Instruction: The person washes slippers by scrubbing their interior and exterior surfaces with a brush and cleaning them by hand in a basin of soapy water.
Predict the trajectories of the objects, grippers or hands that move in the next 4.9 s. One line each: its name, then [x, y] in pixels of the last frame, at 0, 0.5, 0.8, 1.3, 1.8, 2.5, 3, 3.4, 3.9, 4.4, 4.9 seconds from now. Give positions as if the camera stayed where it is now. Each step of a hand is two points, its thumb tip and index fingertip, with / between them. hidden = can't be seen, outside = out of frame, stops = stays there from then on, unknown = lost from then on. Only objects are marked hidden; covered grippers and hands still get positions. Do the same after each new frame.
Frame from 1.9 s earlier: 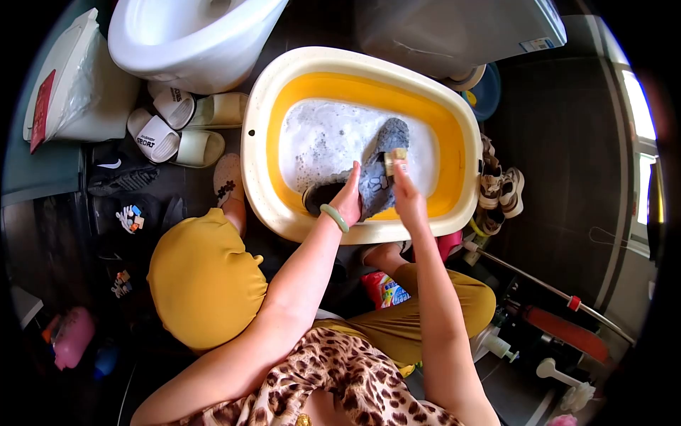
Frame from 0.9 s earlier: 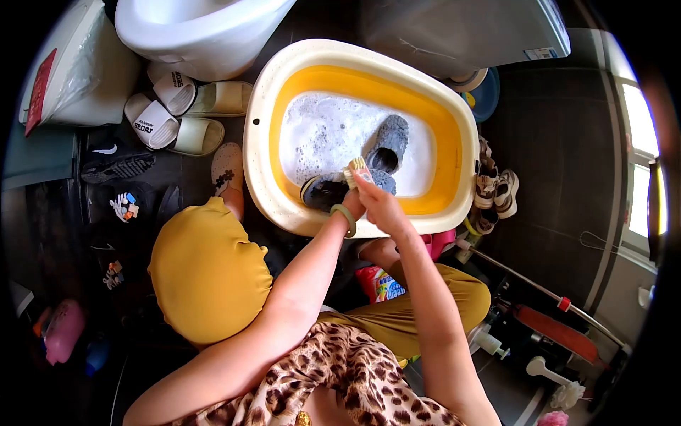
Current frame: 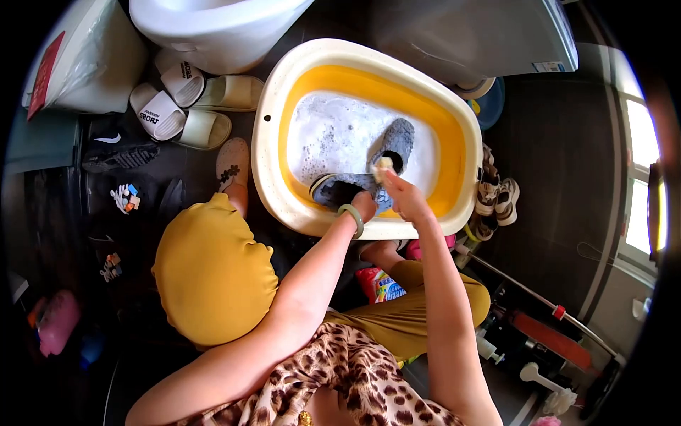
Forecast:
small scrub brush: [384, 170] [391, 177] [366, 175] [366, 178] [371, 179] [378, 177] [348, 170] [368, 174] [390, 180] [362, 170] [355, 171]
left hand: [366, 188]/[362, 186] [366, 185]/[363, 185] [365, 182]/[365, 177] [365, 177]/[367, 166] [359, 184]/[362, 167] [357, 182]/[358, 166] [355, 180]/[355, 166] [355, 177]/[355, 164] [354, 182]/[354, 164] [355, 178]/[351, 165] [354, 170]/[353, 159]
right hand: [375, 168]/[374, 154] [382, 173]/[381, 160] [362, 177]/[361, 161] [360, 183]/[361, 166] [367, 183]/[365, 168] [371, 179]/[370, 164] [347, 167]/[342, 151] [363, 167]/[361, 159] [381, 173]/[379, 161] [358, 163]/[356, 151] [352, 169]/[350, 155]

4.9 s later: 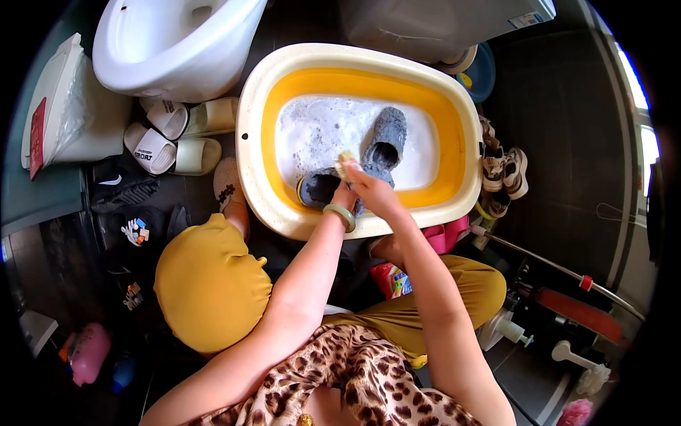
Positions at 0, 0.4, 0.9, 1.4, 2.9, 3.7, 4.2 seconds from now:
gray fuzzy slipper: [340, 185] [343, 184] [354, 169] [361, 167] [353, 162] [354, 167] [355, 173]
small scrub brush: [348, 166] [387, 168] [403, 157] [402, 136] [377, 137] [387, 139] [389, 142]
left hand: [349, 165]/[347, 155] [353, 174]/[348, 155] [346, 146]/[349, 136] [347, 133]/[361, 133] [329, 129]/[355, 127] [332, 135]/[357, 133] [329, 132]/[364, 131]
right hand: [344, 165]/[340, 152] [374, 172]/[376, 158] [393, 163]/[396, 147] [390, 144]/[390, 123] [368, 144]/[365, 125] [378, 143]/[377, 125] [380, 144]/[377, 128]

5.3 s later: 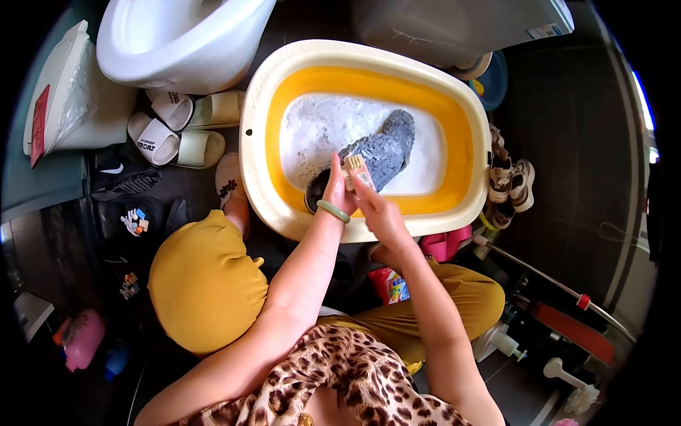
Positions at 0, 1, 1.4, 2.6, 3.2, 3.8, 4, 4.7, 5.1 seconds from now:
gray fuzzy slipper: [360, 170] [350, 180] [349, 185] [351, 187] [350, 188] [349, 184] [354, 181] [359, 165] [358, 157]
small scrub brush: [356, 173] [354, 172] [366, 168] [370, 166] [386, 166] [367, 172] [399, 168] [380, 166] [384, 162]
left hand: [321, 139]/[352, 145] [361, 167]/[358, 159] [363, 172]/[357, 172] [364, 182]/[365, 179] [366, 182]/[359, 175] [364, 173]/[361, 162] [365, 174]/[364, 156] [352, 146]/[362, 141] [339, 136]/[351, 128]
right hand: [350, 184]/[348, 164] [357, 180]/[351, 160] [357, 172]/[356, 156] [364, 165]/[357, 149] [377, 170]/[376, 156] [365, 177]/[362, 160] [392, 169]/[391, 152] [379, 178]/[375, 156] [375, 179]/[372, 157]

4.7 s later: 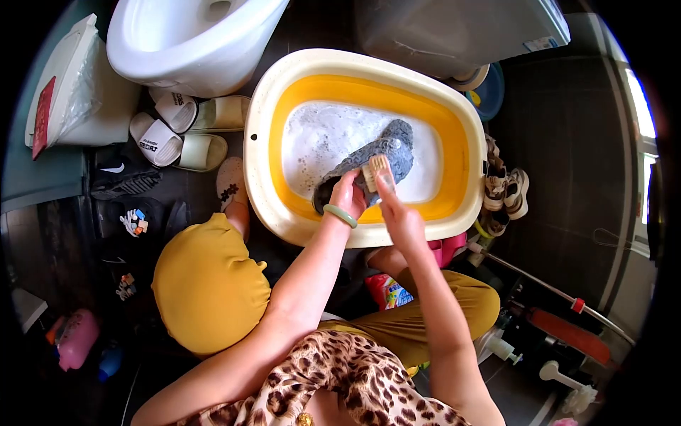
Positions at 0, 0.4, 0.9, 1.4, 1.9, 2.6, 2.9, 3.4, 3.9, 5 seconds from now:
gray fuzzy slipper: [359, 173] [358, 164] [358, 156] [367, 154] [369, 171] [365, 163] stops
small scrub brush: [379, 174] [383, 169] [396, 141] [390, 121] [389, 139] [385, 111] [379, 193] [378, 191] [383, 166] [393, 150]
left hand: [352, 153]/[362, 149] [340, 143]/[351, 136] [358, 129]/[370, 125] [346, 121]/[367, 115] [338, 130]/[360, 127] [328, 126]/[349, 118] [323, 130]/[344, 123] [328, 130]/[347, 122] [329, 130]/[350, 123] [342, 124]/[365, 122]
right hand: [377, 185]/[374, 164] [374, 186]/[372, 165] [382, 158]/[383, 132] [385, 134]/[383, 111] [382, 154]/[379, 133] [375, 126]/[374, 102] [373, 206]/[368, 185] [369, 206]/[365, 182] [368, 185]/[372, 158] [382, 167]/[381, 141]

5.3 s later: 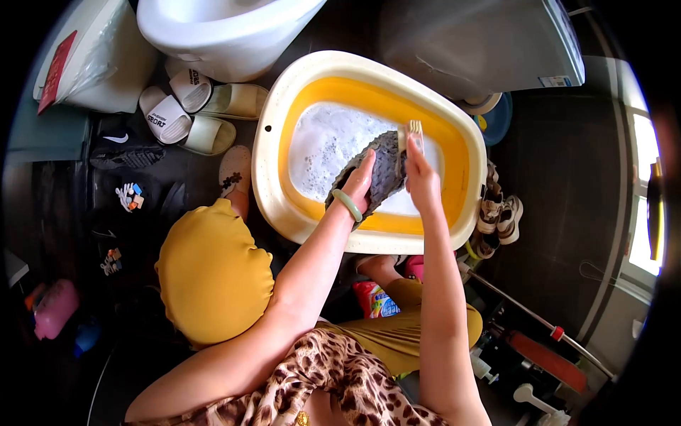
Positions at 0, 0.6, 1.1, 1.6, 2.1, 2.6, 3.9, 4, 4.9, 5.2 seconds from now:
gray fuzzy slipper: [373, 175] [370, 180] [363, 184] [357, 195] [366, 189] [385, 181] [392, 194] [396, 196] [387, 172] [386, 166]
small scrub brush: [412, 138] [407, 153] [398, 162] [399, 185] [412, 171] [430, 182] [439, 174] [446, 167] [434, 181] [391, 177]
left hand: [364, 131]/[384, 136] [370, 144]/[381, 157] [375, 150]/[379, 171] [384, 184]/[378, 183] [388, 184]/[384, 182] [400, 156]/[406, 159] [412, 164]/[419, 161] [410, 165]/[417, 167] [359, 140]/[386, 139] [360, 140]/[383, 147]
right hand: [400, 146]/[401, 124] [396, 163]/[397, 145] [387, 177]/[387, 156] [397, 191]/[395, 175] [406, 181]/[405, 161] [410, 201]/[424, 172] [410, 187]/[448, 159] [416, 182]/[450, 156] [409, 207]/[431, 178] [386, 180]/[388, 157]

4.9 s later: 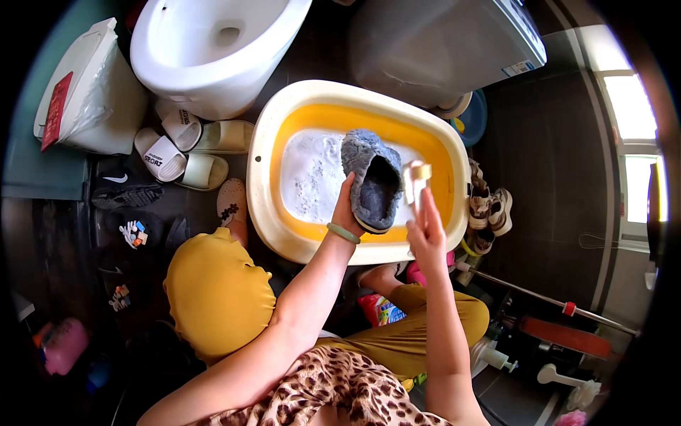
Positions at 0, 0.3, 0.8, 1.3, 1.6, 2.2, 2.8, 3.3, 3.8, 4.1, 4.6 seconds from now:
gray fuzzy slipper: [372, 181] [371, 175] [372, 179] [375, 180] [388, 180] [384, 185] [370, 179] [366, 181] [354, 180] [359, 180] [360, 181]
small scrub brush: [417, 181] [377, 185] [376, 194] [381, 198] [380, 198] [379, 197] [378, 197] [377, 204] [365, 210] [368, 184] [371, 184]
left hand: [342, 155]/[367, 151] [343, 156]/[366, 159] [346, 158]/[366, 163] [355, 160]/[361, 156] [375, 168]/[372, 155] [370, 170]/[364, 159] [351, 162]/[356, 161] [347, 157]/[352, 154] [332, 157]/[348, 155] stops
right hand: [398, 209]/[413, 179] [372, 188]/[371, 167] [369, 195]/[368, 180] [369, 205]/[369, 188] [382, 168]/[380, 165] [377, 180]/[375, 173] [369, 211]/[364, 195] [374, 216]/[371, 199] [365, 222]/[361, 205] [361, 189]/[359, 171] [358, 183]/[358, 167]

